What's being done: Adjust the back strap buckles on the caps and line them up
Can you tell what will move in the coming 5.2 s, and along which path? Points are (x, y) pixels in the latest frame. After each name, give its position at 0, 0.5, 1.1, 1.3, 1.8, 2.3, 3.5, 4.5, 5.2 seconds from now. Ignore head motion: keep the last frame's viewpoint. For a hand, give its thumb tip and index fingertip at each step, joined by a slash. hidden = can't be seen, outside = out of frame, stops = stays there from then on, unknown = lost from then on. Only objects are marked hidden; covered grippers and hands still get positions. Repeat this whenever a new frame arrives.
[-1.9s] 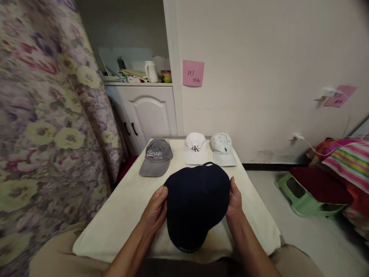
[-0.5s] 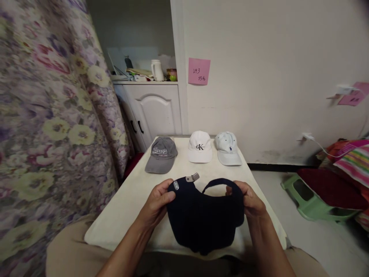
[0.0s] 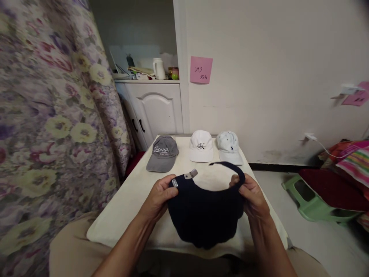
navy baseball cap: (205, 213) (205, 203) (205, 216) (206, 217) (202, 218) (203, 219) (204, 224) (201, 224) (201, 225)
left hand: (180, 190)/(180, 186) (186, 182)/(185, 182) (190, 200)/(190, 202) (192, 203)/(190, 205) (187, 201)/(187, 203) (190, 207)/(190, 207) (196, 210)/(192, 214) stops
right hand: (240, 187)/(237, 183) (239, 190)/(235, 186) (230, 201)/(231, 199) (228, 197)/(230, 197) (230, 195)/(229, 196) (230, 189)/(227, 195) (209, 205)/(209, 207) (201, 202)/(204, 209) (201, 208)/(204, 213)

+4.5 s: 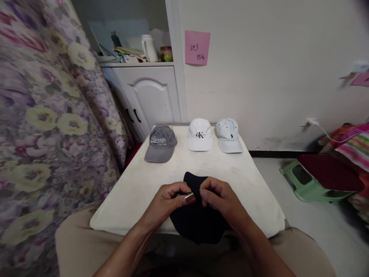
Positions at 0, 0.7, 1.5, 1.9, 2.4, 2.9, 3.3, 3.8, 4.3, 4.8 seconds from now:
right hand: (199, 192)/(203, 198) (199, 197)/(202, 202) (201, 199)/(204, 203) (201, 200)/(203, 201) (200, 197)/(204, 200) (201, 201)/(203, 200) (200, 199)/(203, 199) (202, 200)/(204, 200) (201, 194)/(204, 195) (199, 196)/(202, 198)

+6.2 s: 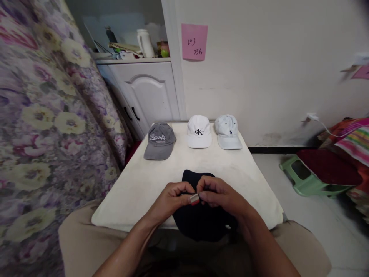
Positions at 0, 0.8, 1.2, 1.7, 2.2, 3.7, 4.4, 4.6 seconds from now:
left hand: (197, 197)/(194, 200) (198, 198)/(194, 202) (198, 199)/(193, 203) (195, 199)/(194, 205) (197, 202)/(190, 207) (196, 208)/(193, 210) (199, 208)/(192, 214) (201, 206)/(192, 214)
right hand: (198, 196)/(201, 196) (201, 197)/(202, 201) (202, 200)/(206, 205) (202, 197)/(205, 202) (204, 199)/(206, 204) (203, 205)/(206, 210) (202, 205)/(208, 212) (200, 208)/(208, 212)

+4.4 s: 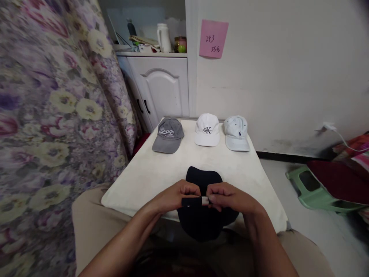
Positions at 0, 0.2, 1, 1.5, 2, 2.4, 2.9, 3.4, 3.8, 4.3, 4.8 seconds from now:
navy baseball cap: (205, 212) (206, 212) (207, 211) (210, 208) (206, 201) (205, 201) stops
left hand: (205, 201)/(197, 207) (207, 200)/(197, 206) (202, 188)/(197, 205) (209, 197)/(204, 200) (203, 192)/(207, 183) (202, 186)/(209, 178) (201, 187)/(206, 179) (200, 189)/(203, 182) stops
right hand: (208, 199)/(213, 207) (206, 201)/(213, 206) (206, 203)/(210, 205) (209, 197)/(215, 200) (213, 187)/(212, 188) (211, 185)/(213, 187) (211, 186)/(212, 185) (207, 185)/(208, 183) (205, 187)/(205, 181) (206, 182)/(209, 187) (206, 183)/(208, 185)

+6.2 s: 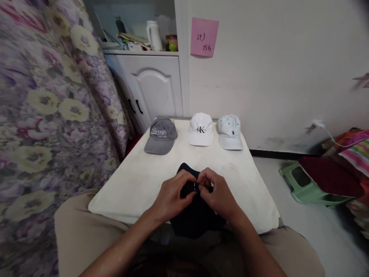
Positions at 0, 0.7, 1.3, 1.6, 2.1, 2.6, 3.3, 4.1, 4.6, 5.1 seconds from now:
left hand: (191, 193)/(197, 185) (190, 191)/(195, 184) (191, 191)/(197, 184) (191, 192)/(196, 185) (192, 193)/(197, 185) (193, 192)/(197, 185) (195, 194)/(199, 186) (192, 194)/(197, 186) (195, 200)/(199, 188) (195, 197)/(198, 188)
right hand: (203, 188)/(200, 185) (200, 186)/(198, 185) (203, 187)/(203, 186) (201, 187)/(199, 187) (201, 185)/(199, 185) (201, 186)/(202, 188) (199, 187)/(203, 186) (199, 191)/(202, 187) (199, 196)/(202, 188) (201, 197)/(203, 190)

